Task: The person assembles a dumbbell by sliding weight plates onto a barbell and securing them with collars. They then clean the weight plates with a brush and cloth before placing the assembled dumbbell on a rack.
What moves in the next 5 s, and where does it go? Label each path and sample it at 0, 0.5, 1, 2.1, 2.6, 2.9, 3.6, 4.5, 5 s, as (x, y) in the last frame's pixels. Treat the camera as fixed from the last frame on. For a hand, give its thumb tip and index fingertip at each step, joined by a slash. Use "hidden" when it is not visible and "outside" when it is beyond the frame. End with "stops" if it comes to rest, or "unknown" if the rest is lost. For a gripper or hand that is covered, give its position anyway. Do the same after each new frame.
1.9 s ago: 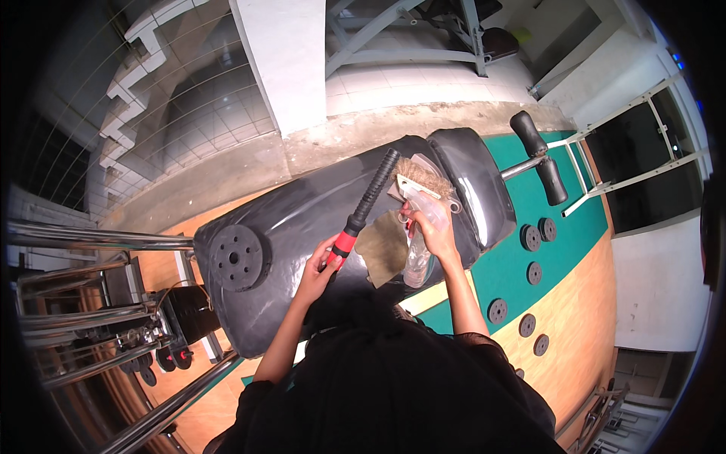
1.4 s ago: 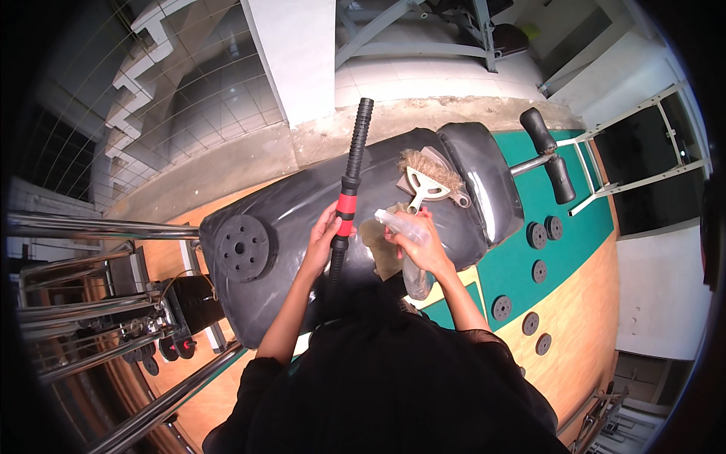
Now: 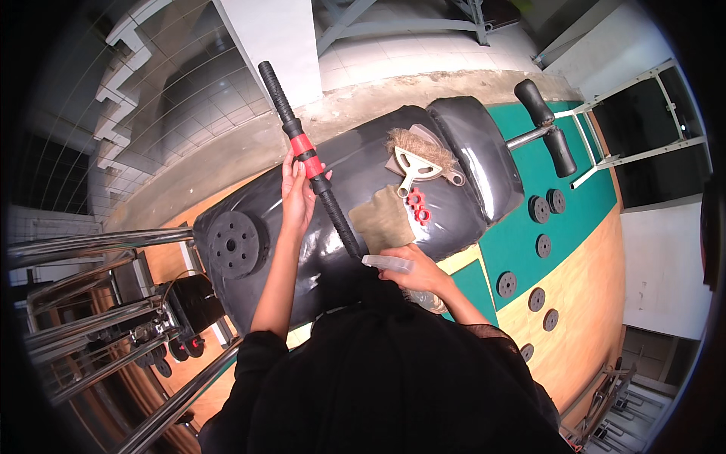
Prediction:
black dumbbell bar with red grip: (306, 155) (314, 187) (307, 203) (319, 219) (353, 238) (358, 247) (360, 224) (348, 219) (322, 187)
clear spray bottle: (415, 289) (465, 196) (459, 183) stops
olive cleaning cloth: (382, 220) (382, 220) (382, 220) (384, 210) (379, 182) (404, 172) (411, 150) (359, 166) (335, 206)
left hand: (300, 163)/(296, 145) (305, 188)/(306, 171) (298, 204)/(299, 187) (316, 214)/(318, 196) (353, 231)/(362, 213) (345, 238)/(371, 246) (360, 229)/(358, 205) (343, 202)/(346, 193) (330, 139)/(319, 166)
right hand: (386, 268)/(381, 259) (476, 173)/(483, 165) (457, 172)/(495, 163) (392, 212)/(403, 178) (377, 155)/(380, 147) (406, 149)/(402, 138) (415, 115)/(413, 117) (342, 167)/(352, 141) (317, 215)/(327, 182)

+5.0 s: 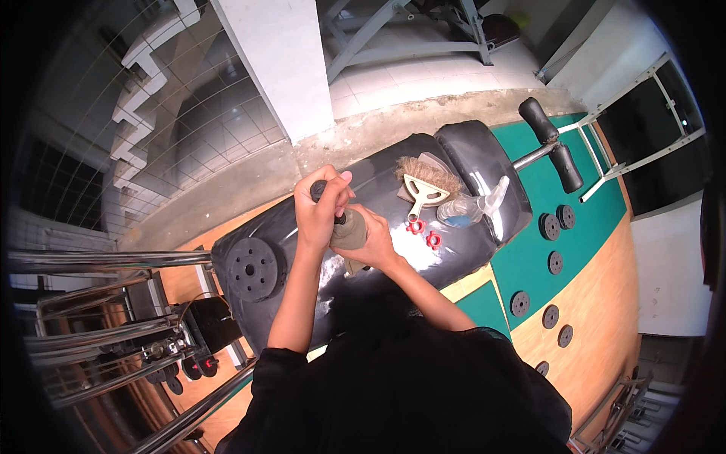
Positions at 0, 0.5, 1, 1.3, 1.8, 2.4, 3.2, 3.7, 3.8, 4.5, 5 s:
black dumbbell bar with red grip: (338, 216) (340, 252) (330, 272) (308, 285) (271, 327) (272, 300) (324, 241) (293, 255) (295, 255) (289, 255) (289, 258)
olive cleaning cloth: (351, 233) (358, 260) (342, 270) (330, 275) (368, 320) (357, 304) (365, 299) (334, 306) (336, 302) (405, 300) (441, 294)
left hand: (345, 172)/(335, 197) (311, 212)/(295, 235) (277, 272)/(266, 286) (208, 309)/(217, 324) (125, 331)/(143, 341) (139, 279)/(150, 296) (315, 242)/(298, 239) (324, 278)/(311, 269) (325, 277)/(313, 268) (307, 293)/(284, 283) (412, 243)/(410, 220)
right hand: (334, 241)/(342, 211) (348, 268)/(350, 239) (334, 273)/(340, 256) (335, 276)/(336, 263) (374, 323)/(359, 313) (371, 303)/(369, 286) (358, 298)/(364, 293) (331, 318)/(343, 309) (335, 317)/(348, 309) (402, 304)/(405, 281) (443, 292)/(443, 283)

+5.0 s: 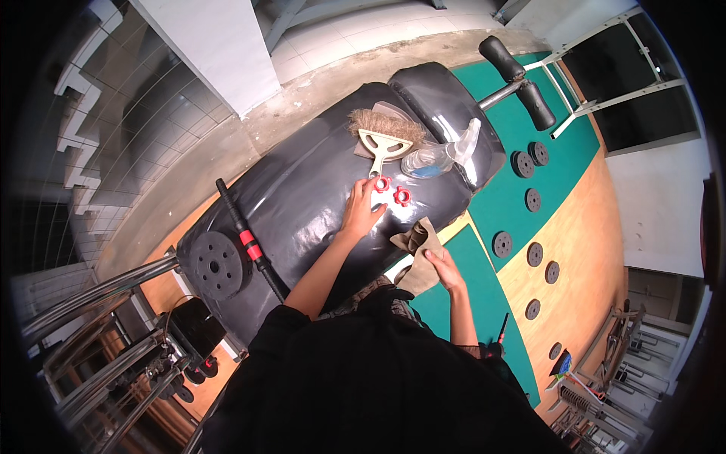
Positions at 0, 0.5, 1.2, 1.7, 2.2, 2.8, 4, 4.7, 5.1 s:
olive cleaning cloth: (420, 257) (410, 257) (265, 199) (303, 208) (301, 247) (319, 253) (320, 302) (403, 266) (413, 265)
red star collar: (382, 184) (384, 198) (306, 263) (307, 262) (291, 237) (284, 255) (288, 264) (274, 241) (273, 240)
left hand: (380, 204)/(373, 180) (385, 207)/(365, 177) (317, 264)/(313, 253) (316, 273)/(310, 253) (301, 239)/(296, 215) (302, 256)/(284, 213) (308, 278)/(293, 233) (283, 249)/(271, 230) (313, 238)/(299, 212)
right hand: (421, 253)/(420, 242) (414, 250)/(412, 238) (271, 205)/(259, 190) (303, 192)/(295, 179) (307, 243)/(307, 226) (330, 234)/(324, 222) (336, 287)/(329, 281) (428, 256)/(425, 255) (434, 257)/(431, 257)

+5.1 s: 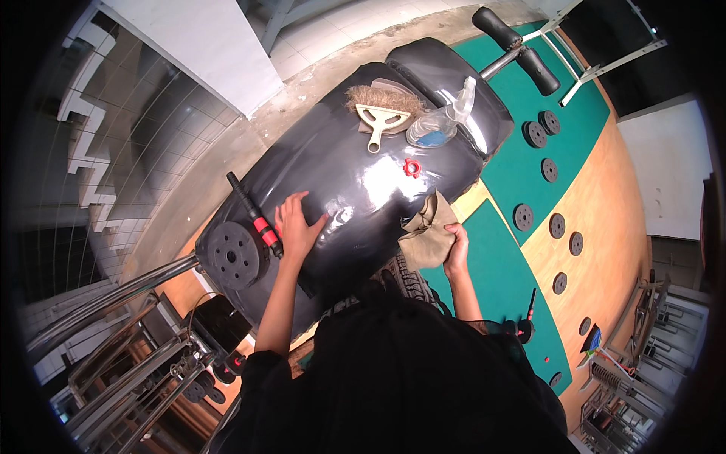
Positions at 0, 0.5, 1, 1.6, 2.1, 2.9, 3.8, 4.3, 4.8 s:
olive cleaning cloth: (429, 235) (422, 174) (415, 177) (412, 212) (410, 185) (404, 180) stops
red star collar: (412, 168) (411, 175) (406, 177) (408, 174) (336, 224) (253, 300) (273, 273) (280, 267) (281, 270)
black weight plate with holes: (231, 257) (231, 257) (231, 257) (231, 257) (231, 257) (235, 256) (316, 225) (341, 198) (341, 198)
left hand: (326, 218)/(309, 194) (407, 182)/(396, 145) (406, 185)/(390, 145) (410, 185)/(404, 162) (345, 235)/(332, 213) (241, 295)/(243, 294) (278, 271)/(274, 265) (293, 261)/(281, 262) (284, 266)/(277, 264)
right hand: (450, 226)/(447, 227) (424, 185)/(426, 172) (420, 185)/(421, 167) (423, 181)/(413, 184) (414, 169)/(415, 163) (269, 277)/(230, 261) (328, 256)/(333, 209) (348, 236)/(330, 198) (301, 269)/(306, 249)

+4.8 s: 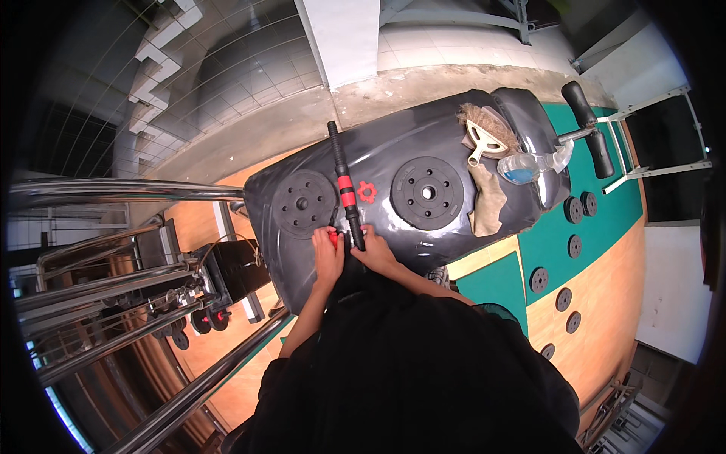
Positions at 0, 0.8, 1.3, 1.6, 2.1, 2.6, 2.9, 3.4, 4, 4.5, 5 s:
black dumbbell bar with red grip: (347, 191) (367, 228) (320, 273) (326, 261) (338, 242) (381, 220) (378, 234) (374, 244) (373, 242) stops
red star collar: (366, 192) (366, 192) (366, 192) (366, 192) (366, 192) (366, 192) (366, 192) (371, 199) (458, 174) (449, 175) (445, 169)
red star collar: (334, 238) (342, 231) (347, 225) stops
black weight plate with holes: (427, 193) (427, 193) (426, 192) (417, 177) (426, 189) (408, 195) (406, 205) (406, 231) (403, 219) (398, 212) (395, 210)
left hand: (340, 235)/(332, 231) (349, 234)/(355, 210) (301, 289)/(297, 272) (315, 281)/(307, 270) (331, 260)/(322, 252) (371, 239)/(364, 228) (370, 249)/(363, 239) (367, 259)/(361, 247) (367, 258)/(361, 245) (373, 255)/(364, 244) (373, 254)/(363, 245)
right hand: (354, 245)/(364, 228) (423, 261)/(410, 244) (418, 235)/(411, 193) (420, 204)/(421, 169) (434, 195)/(431, 177) (416, 216)/(423, 189) (411, 223)/(423, 204) (364, 206)/(368, 197) (458, 171)/(449, 164) (455, 171)/(443, 164) (447, 157)/(434, 156)

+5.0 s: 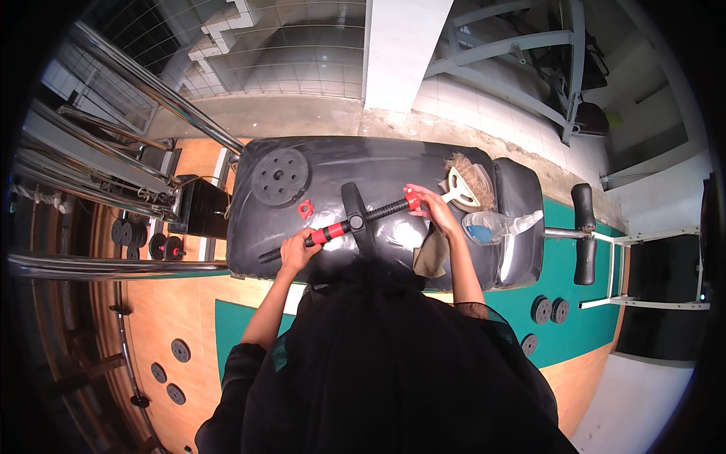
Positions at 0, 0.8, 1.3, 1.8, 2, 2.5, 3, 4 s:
red star collar: (413, 200) (408, 199) (406, 197) (398, 200) (394, 201) (379, 207) (362, 211) (369, 202)
black weight plate with holes: (356, 219) (360, 216) (370, 213) (369, 213) (367, 213) (357, 217) (348, 221) (357, 210)
right hand: (419, 190)/(410, 186) (431, 191)/(428, 188) (433, 187)/(427, 189) (427, 190)/(431, 189) (422, 191)/(423, 190) (405, 196)/(415, 191) (387, 206)/(397, 196) (375, 207)/(381, 188)

